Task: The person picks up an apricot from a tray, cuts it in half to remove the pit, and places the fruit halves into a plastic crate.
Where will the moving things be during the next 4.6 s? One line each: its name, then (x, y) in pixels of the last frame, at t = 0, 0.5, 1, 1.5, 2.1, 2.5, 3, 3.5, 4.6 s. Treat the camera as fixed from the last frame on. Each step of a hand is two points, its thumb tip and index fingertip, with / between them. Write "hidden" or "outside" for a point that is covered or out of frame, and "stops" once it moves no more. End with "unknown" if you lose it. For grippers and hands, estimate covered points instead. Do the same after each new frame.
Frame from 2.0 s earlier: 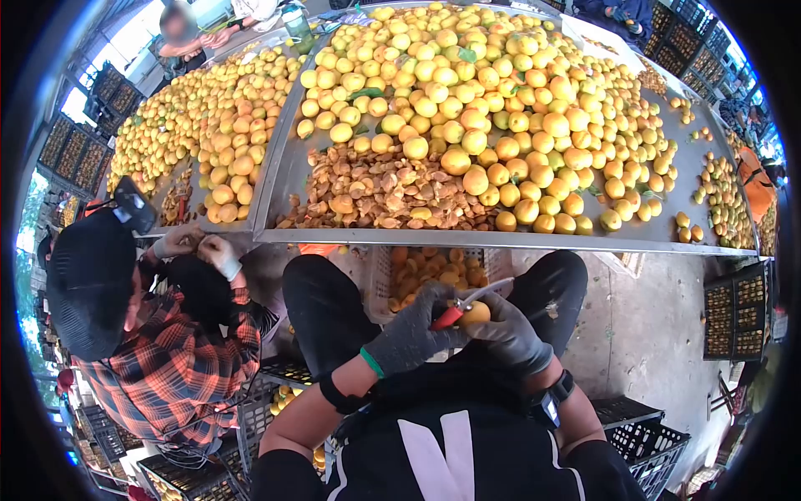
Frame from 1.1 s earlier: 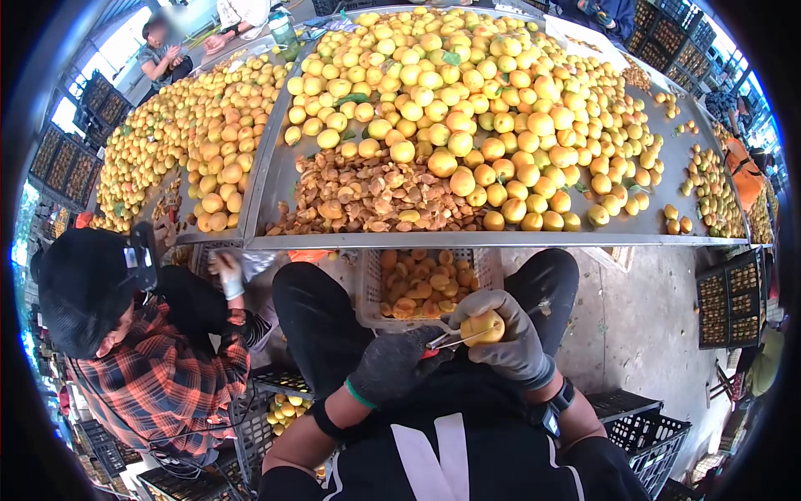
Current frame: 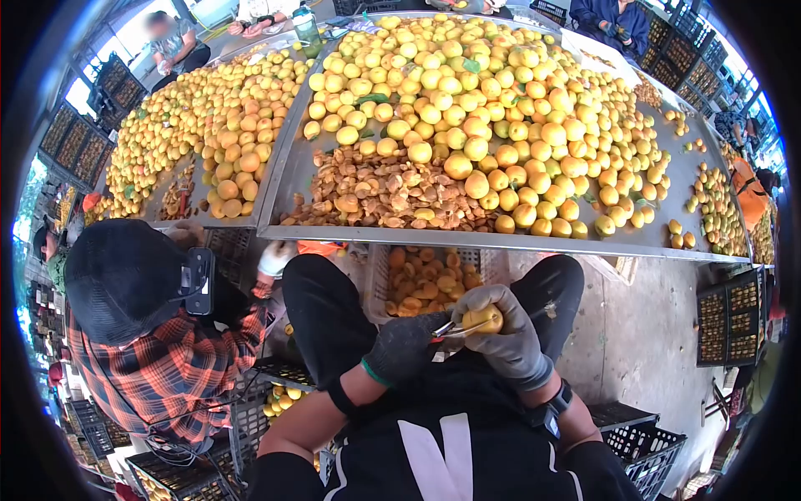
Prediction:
red-handled curved knife: (447, 332) (443, 337) (450, 310) (449, 305) (437, 304) (437, 308) (454, 329) (437, 297) (452, 339)
yellow-orange apricot: (482, 321) (478, 327) (483, 303) (474, 290) (456, 292) (458, 318) (457, 326) (465, 304) (495, 328)
left hand: (436, 340)/(446, 316) (440, 340)/(445, 319) (445, 330)/(442, 305) (455, 322)/(440, 296) (434, 312)/(430, 296) (455, 333)/(435, 282) (470, 349)/(468, 306) (460, 322)/(454, 294) (453, 351)/(450, 325)
right hand: (467, 347)/(477, 306) (466, 354)/(473, 312) (463, 325)/(477, 279) (471, 304)/(467, 266) (468, 292)/(448, 275) (468, 319)/(450, 304) (457, 317)/(451, 297) (462, 295)/(465, 269) (477, 357)/(488, 308)

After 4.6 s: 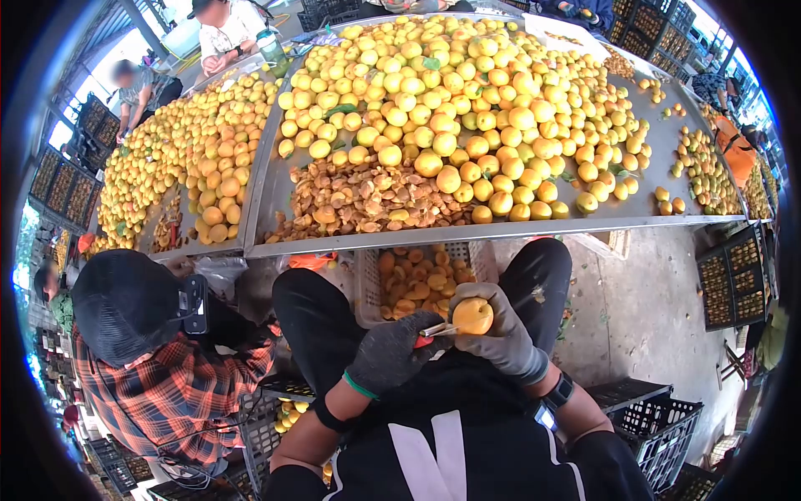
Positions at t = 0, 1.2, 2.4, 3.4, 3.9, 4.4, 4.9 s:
red-handled curved knife: (436, 333) (434, 329) (383, 297) (433, 325) (371, 262) (388, 271) (379, 271)
yellow-orange apricot: (472, 317) (465, 313) (456, 288) (441, 320) (443, 290) (415, 290) (441, 337)
left hand: (438, 345)/(432, 320) (427, 344)/(428, 315) (412, 317)/(400, 296) (455, 345)/(452, 307) (381, 265)/(405, 263) (402, 280)/(411, 269) (411, 289)/(417, 272)
right hand: (456, 348)/(463, 297) (449, 337)/(458, 294) (469, 275)/(448, 268) (432, 329)/(429, 303) (429, 301)/(436, 281) (413, 299)/(407, 277) (438, 326)/(426, 327)

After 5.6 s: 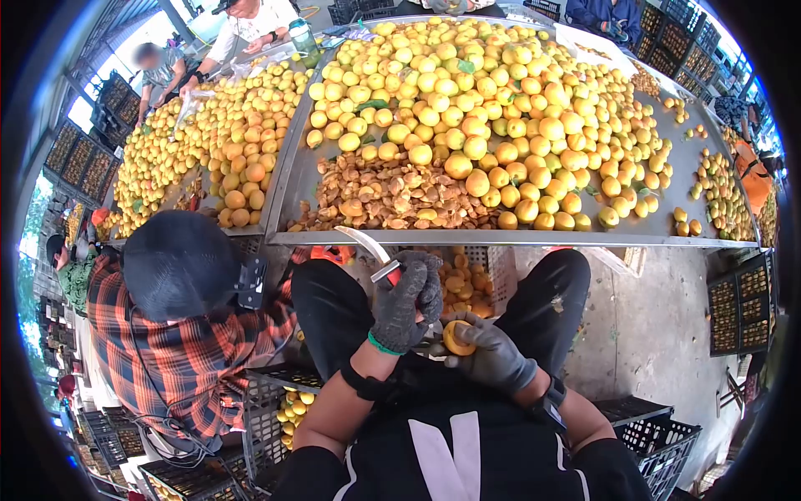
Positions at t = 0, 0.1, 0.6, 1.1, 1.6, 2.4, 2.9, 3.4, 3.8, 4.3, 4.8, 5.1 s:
red-handled curved knife: (387, 268) (383, 270) (380, 275) (393, 271) (389, 273) (327, 290) (333, 292) (388, 305) (415, 292) (444, 318) (449, 328) (457, 337)
yellow-orange apricot: (459, 337) (458, 337) (455, 337) (449, 342) (452, 338) (451, 259) (445, 277) hidden hidden hidden hidden hidden
yellow-orange apricot: (477, 183) (477, 183) (477, 183) (477, 183) (477, 183) (477, 183) (477, 183) (475, 180) (447, 282) (473, 303) (472, 325) (476, 328)
left hand: (419, 266)/(433, 260) (413, 268)/(429, 265) (417, 269)/(425, 271) (421, 268)/(432, 276) (419, 272)/(429, 282) (349, 282)/(356, 297) (355, 288)/(357, 299) (404, 310)/(395, 312) (414, 301)/(408, 289) (437, 343)/(449, 328) (448, 345)/(441, 324) (443, 348)/(447, 326)
right hand: (464, 320)/(445, 317) (460, 325)/(444, 318) (449, 342)/(444, 319) (443, 345)/(436, 332) (436, 360)/(443, 318) (449, 219)/(427, 237) (448, 286)/(445, 270) (471, 189)/(477, 166) (439, 293)/(433, 257) (465, 310)/(465, 291) (458, 351)/(455, 312) (466, 352)/(460, 316)

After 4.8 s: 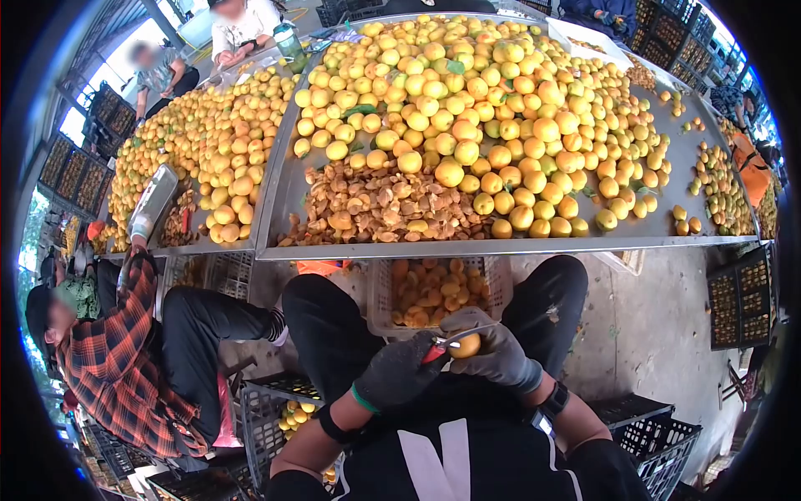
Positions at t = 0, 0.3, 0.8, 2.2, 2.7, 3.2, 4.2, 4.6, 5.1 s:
red-handled curved knife: (442, 346) (450, 354) (454, 340) (449, 360) (448, 347) (454, 320) (448, 321) (445, 324) (430, 322)
yellow-orange apricot: (464, 343) (468, 346) (472, 339) (493, 342) (487, 339) (483, 307) (469, 305) (467, 311) (463, 318)
left hand: (441, 362)/(434, 342) (436, 365)/(440, 344) (452, 357)/(450, 338) (447, 370)/(445, 352) (444, 355)/(446, 337) (458, 341)/(444, 307) (445, 331)/(436, 316) (436, 331)/(431, 311) (450, 339)/(426, 301)
right hand: (450, 371)/(446, 332) (459, 371)/(451, 336) (459, 359)/(460, 322) (468, 371)/(489, 327) (463, 363)/(482, 318) (478, 327)/(477, 282) (478, 318)/(470, 285) (486, 315)/(454, 302) (481, 306)/(456, 306)

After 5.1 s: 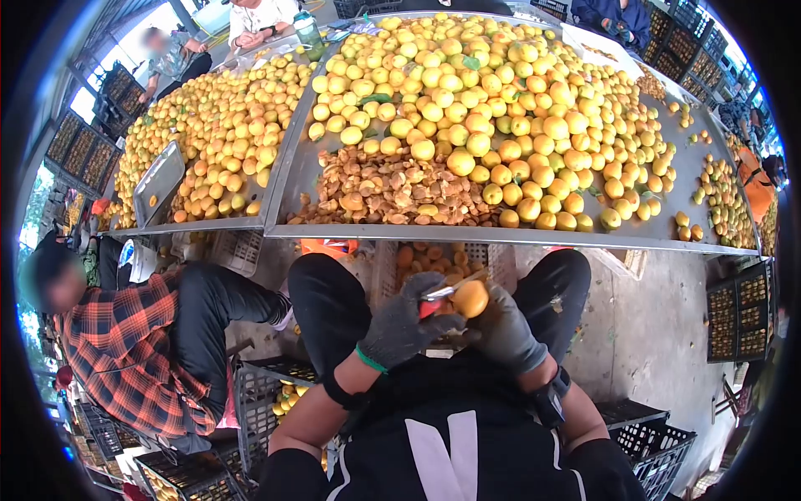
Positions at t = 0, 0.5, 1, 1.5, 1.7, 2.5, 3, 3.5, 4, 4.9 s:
red-handled curved knife: (438, 299) (460, 285) (466, 291) (451, 274) (463, 285) (426, 240) (408, 254) (406, 260) (389, 254) (385, 274)
yellow-orange apricot: (469, 298) (474, 298) (471, 298) (480, 281) (471, 299) (492, 285) (466, 320) (453, 349) (450, 324) (460, 331)
left hand: (457, 317)/(435, 279) (479, 304)/(473, 278) (489, 318)/(474, 264) (481, 296)/(476, 271) (483, 326)/(480, 264) (446, 251)/(446, 252) (435, 267)/(449, 264) (429, 277)/(445, 276) (412, 243)/(433, 244) (411, 262)/(429, 267)
right hand: (488, 287)/(464, 286) (482, 293)/(479, 275) (470, 297)/(469, 273) (497, 274)/(488, 265) (483, 286)/(479, 267) (518, 259)/(482, 260) (471, 306)/(453, 297) (444, 325)/(429, 340) (450, 323)/(439, 307) (455, 338)/(451, 311)

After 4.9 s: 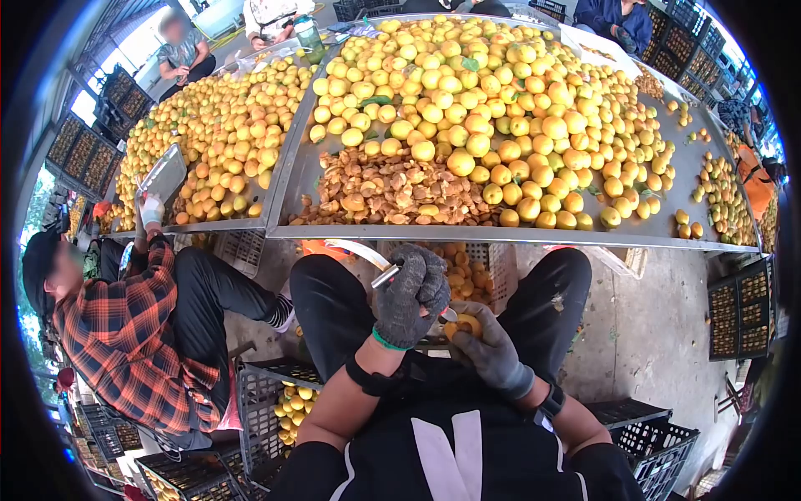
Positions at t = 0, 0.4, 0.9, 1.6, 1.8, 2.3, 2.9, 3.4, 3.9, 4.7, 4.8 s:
red-handled curved knife: (387, 272) (388, 277) (379, 280) (398, 274) (407, 276) (415, 266) (344, 267) (318, 285) (332, 276) (356, 285) (364, 291)
yellow-orange apricot: (462, 328) (460, 327) (461, 326) (461, 323) (461, 325) (460, 336) (486, 281) (472, 239) (464, 206) hidden hidden
left hand: (413, 259)/(430, 264) (420, 267)/(430, 271) (411, 267)/(413, 276) (429, 264)/(438, 264) (439, 266)/(448, 269) (441, 256)/(455, 264) (362, 254)/(377, 274) (333, 273)/(348, 283) (348, 269)/(361, 279) (377, 284)/(384, 289) (385, 292)/(390, 295)
right hand: (456, 335)/(452, 309) (453, 334)/(449, 308) (453, 332)/(451, 307) (452, 332)/(451, 310) (448, 335)/(451, 314) (454, 343)/(452, 326) (495, 256)/(473, 269) (469, 223)/(458, 232) (466, 179)/(453, 205) (490, 136)/(496, 120) (477, 130)/(487, 113)

